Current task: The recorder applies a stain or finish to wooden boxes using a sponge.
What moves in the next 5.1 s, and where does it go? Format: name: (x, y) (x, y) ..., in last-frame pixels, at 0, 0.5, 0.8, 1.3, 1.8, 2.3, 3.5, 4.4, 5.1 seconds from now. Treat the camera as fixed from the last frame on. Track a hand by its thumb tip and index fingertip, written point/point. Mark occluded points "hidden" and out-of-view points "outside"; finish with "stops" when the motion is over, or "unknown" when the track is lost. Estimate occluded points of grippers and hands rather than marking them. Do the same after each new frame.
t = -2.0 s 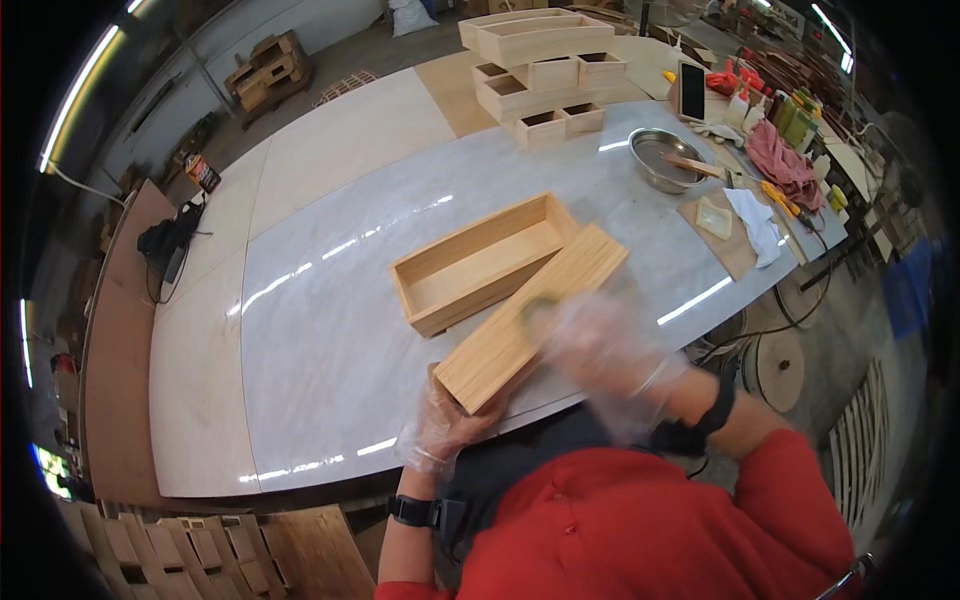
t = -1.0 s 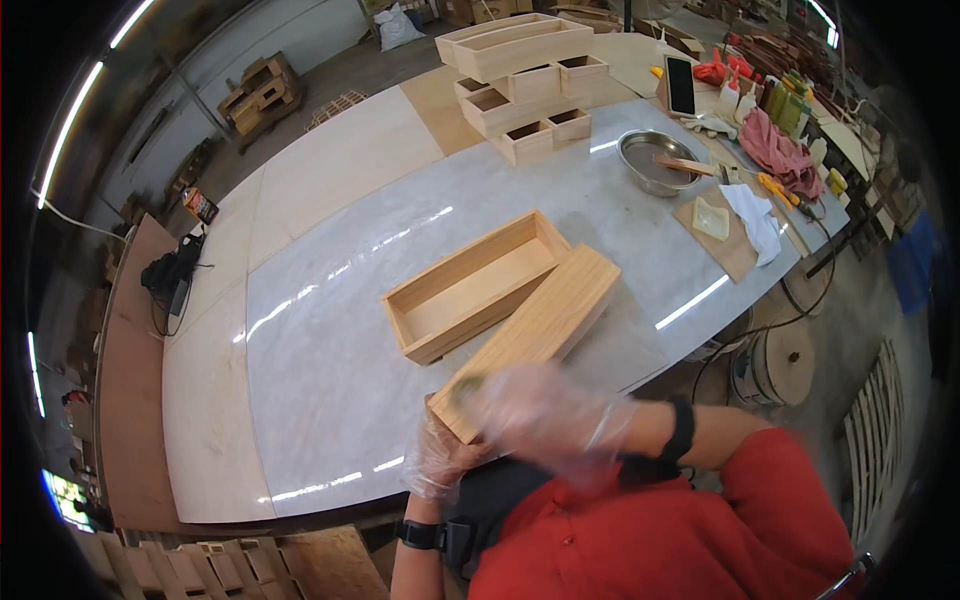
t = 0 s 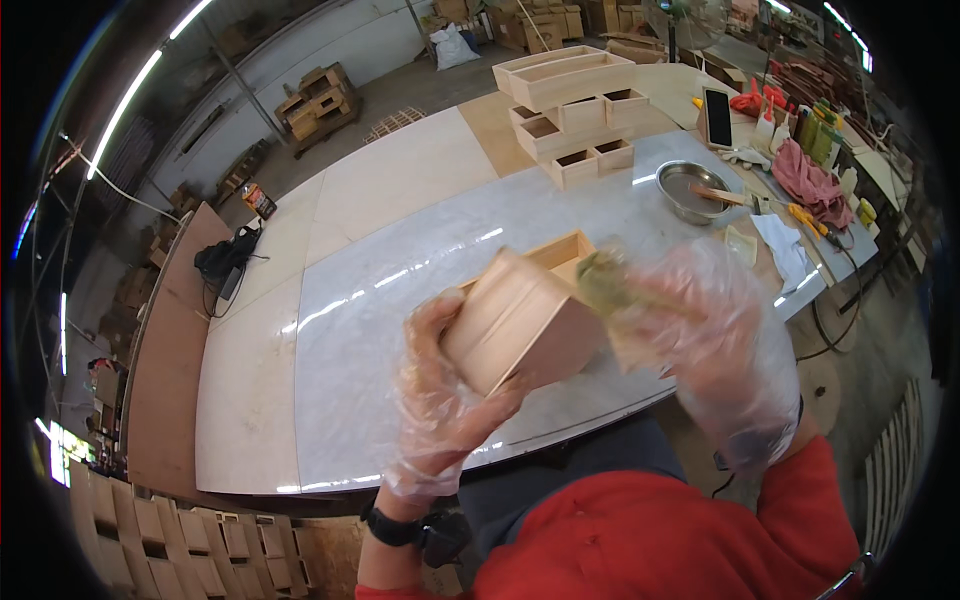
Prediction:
long wooden box: (522, 325) (562, 282) (621, 251) (588, 321) (610, 253) (580, 277) (610, 293) (568, 277) (558, 280)
greenish stained sponge pad: (606, 285) (550, 260) (525, 296) (544, 257) (546, 294) (619, 240) (614, 229) (632, 214) (717, 209)
left hand: (531, 390)/(458, 295) (582, 347)/(529, 270) (589, 357)/(576, 302) (627, 364)/(594, 287) (607, 361)/(579, 298) (616, 342)/(574, 280) (625, 357)/(588, 291) (584, 336)/(538, 269) (569, 329)/(509, 271)
right hand: (615, 327)/(605, 276) (593, 300)/(572, 282) (580, 345)/(544, 324) (598, 306)/(587, 287) (581, 343)/(570, 325) (646, 279)/(629, 261) (663, 273)/(657, 251) (654, 242)/(636, 222) (713, 216)/(713, 210)

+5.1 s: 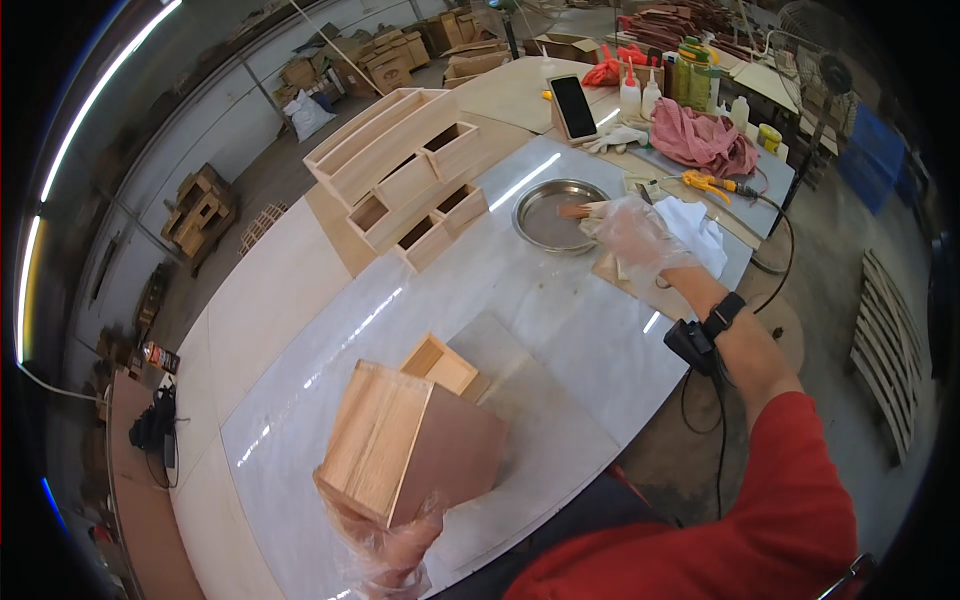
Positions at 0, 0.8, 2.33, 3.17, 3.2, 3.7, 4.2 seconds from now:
long wooden box: (411, 444) (408, 465) (412, 426) (428, 434) (422, 435) (420, 396) (420, 476)
greenish stained sponge pad: (598, 222) (574, 229) (408, 402) (453, 379) (473, 382) (402, 486) (539, 363)
left hand: (439, 499)/(356, 452) (447, 531)/(415, 504) (455, 468)/(391, 417) (458, 487)/(399, 429) (459, 488)/(400, 428) (450, 475)/(391, 430) (373, 522)/(353, 492)
right hand: (594, 233)/(593, 224) (579, 227)/(574, 222) (450, 415)/(446, 400) (489, 407)/(476, 389) (506, 411)/(494, 394) (448, 512)/(407, 493) (552, 382)/(544, 362)

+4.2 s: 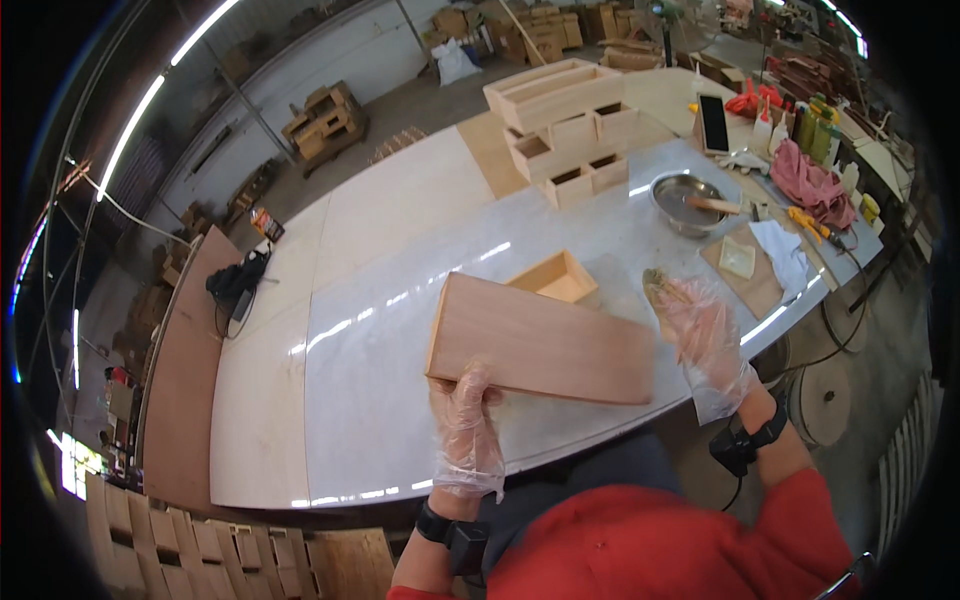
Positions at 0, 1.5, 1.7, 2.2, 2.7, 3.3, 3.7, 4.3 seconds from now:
long wooden box: (537, 342) (600, 372) (589, 382) (583, 379) (580, 377) (581, 378) (584, 377) (591, 386)
greenish stained sponge pad: (655, 286) (517, 399) (547, 351) (651, 337) (670, 313) (648, 357) (677, 334) (678, 326)
left hand: (483, 365)/(465, 345) (554, 446)/(519, 393) (558, 440)/(517, 389) (554, 442)/(518, 392) (552, 444)/(517, 389) (552, 448)/(514, 397) stops
right hand: (663, 302)/(657, 290) (523, 422)/(515, 411) (550, 378)/(547, 365) (653, 366)/(644, 346) (671, 352)/(667, 335) (652, 389)/(644, 365) (678, 352)/(673, 340) (680, 347)/(677, 332)

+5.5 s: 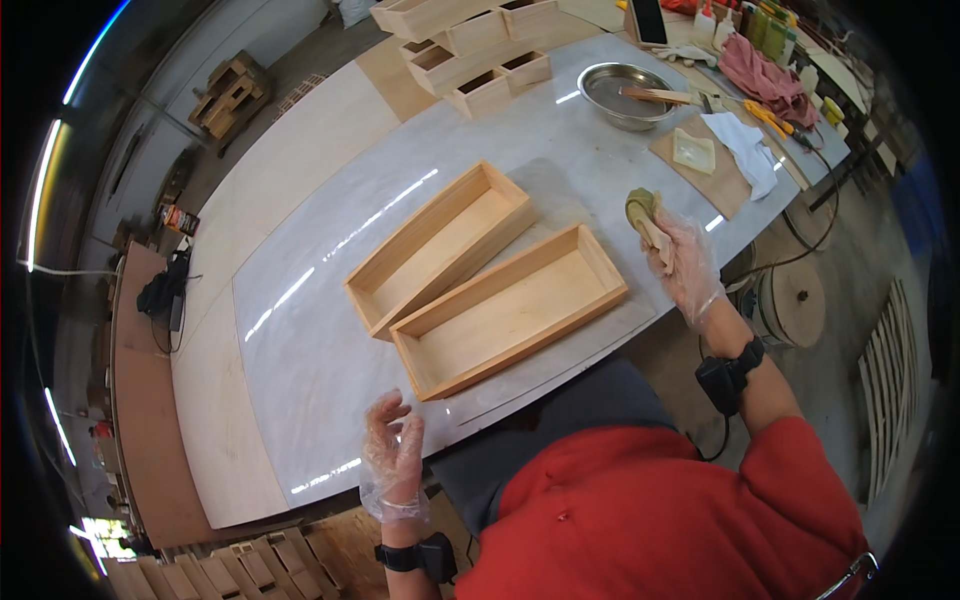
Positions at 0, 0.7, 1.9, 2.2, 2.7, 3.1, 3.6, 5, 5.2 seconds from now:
long wooden box: (507, 310) (405, 332) outside outside outside hidden hidden hidden hidden
long wooden box: (438, 247) (438, 247) (438, 247) (438, 247) (438, 247) (438, 247) (441, 254) (493, 256) (488, 256)
greenish stained sponge pad: (646, 219) (632, 236) hidden hidden (621, 220) (676, 147) (631, 103) (516, 156) (455, 323)
left hand: (419, 419)/(401, 395) (407, 437)/(392, 417) outside outside outside (380, 390)/(357, 355) (378, 351)/(380, 324) (510, 353)/(459, 328) (502, 358)/(456, 337)
right hand: (658, 209)/(645, 219) (678, 243)/(636, 225) (616, 213)/(607, 203) unknown

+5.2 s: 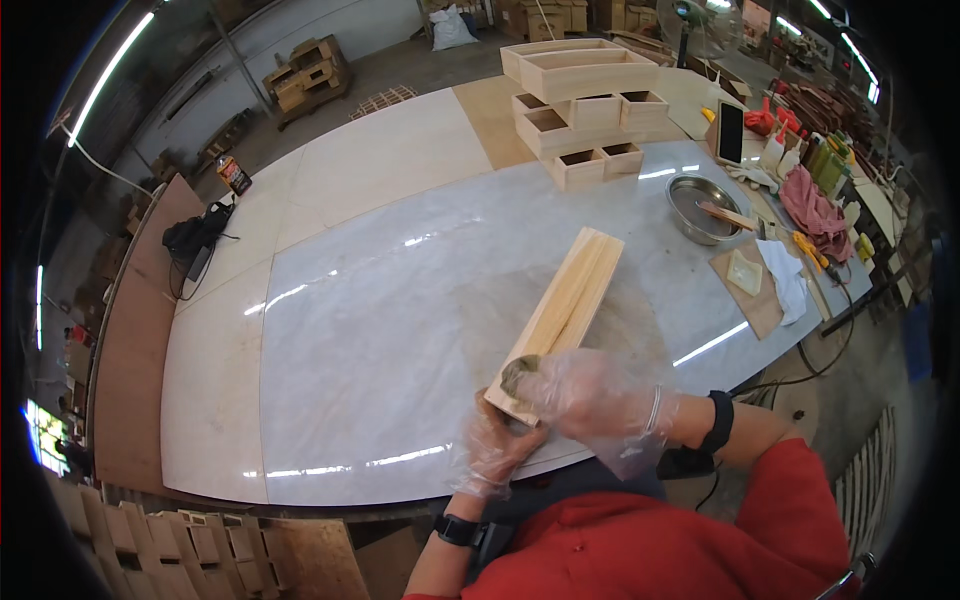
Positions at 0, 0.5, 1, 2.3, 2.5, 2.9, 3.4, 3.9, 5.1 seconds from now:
long wooden box: (558, 321) (555, 329) (554, 326) (571, 309) (571, 311) (567, 318) (561, 319) (548, 320) (531, 301)
greenish stained sponge pad: (522, 375) (551, 295) (593, 232) (518, 380) (509, 391) (542, 407) (623, 278) (606, 247) (572, 301)
left hand: (549, 417)/(507, 387) (555, 419)/(510, 390) (550, 418)/(502, 386) (561, 412)/(516, 377) (558, 416)/(533, 384) (558, 412)/(516, 380) (558, 413)/(517, 374) (547, 413)/(501, 380) (574, 366)/(505, 298)
right hand: (551, 384)/(524, 363) (578, 318)/(561, 300) (597, 250)/(592, 241) (539, 406)/(524, 393) (528, 417)/(511, 399) (563, 431)/(532, 414) (629, 311)/(620, 286) (611, 269)/(601, 244) (599, 342)/(579, 317)

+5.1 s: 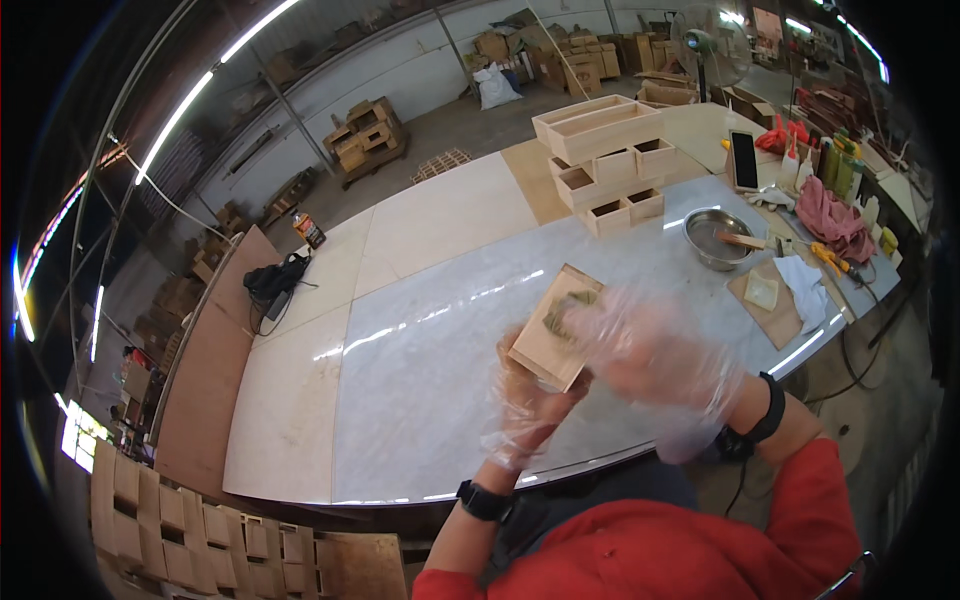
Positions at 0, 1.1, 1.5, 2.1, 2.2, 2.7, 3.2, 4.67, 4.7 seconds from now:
long wooden box: (558, 327) (598, 288) (588, 290) (609, 318) (609, 318) (627, 306) (528, 402) (573, 375) (574, 369)
greenish stained sponge pad: (567, 313) (622, 257) (609, 285) (601, 255) (601, 258) (656, 262) (620, 335) (617, 305) (602, 325)
left hand: (590, 373)/(536, 324) (624, 333)/(586, 302) (613, 331)/(571, 307) (630, 360)/(595, 322) (633, 356)/(598, 312) (632, 361)/(603, 319) (631, 367)/(602, 331) (566, 434)/(531, 405) (562, 435)/(527, 408)
right hand: (590, 341)/(572, 323) (634, 320)/(623, 299) (627, 309)/(614, 283) (625, 329)/(618, 318) (640, 309)/(636, 299) (654, 284)/(651, 256) (628, 336)/(626, 331) (627, 334)/(617, 313) (614, 344)/(604, 326)

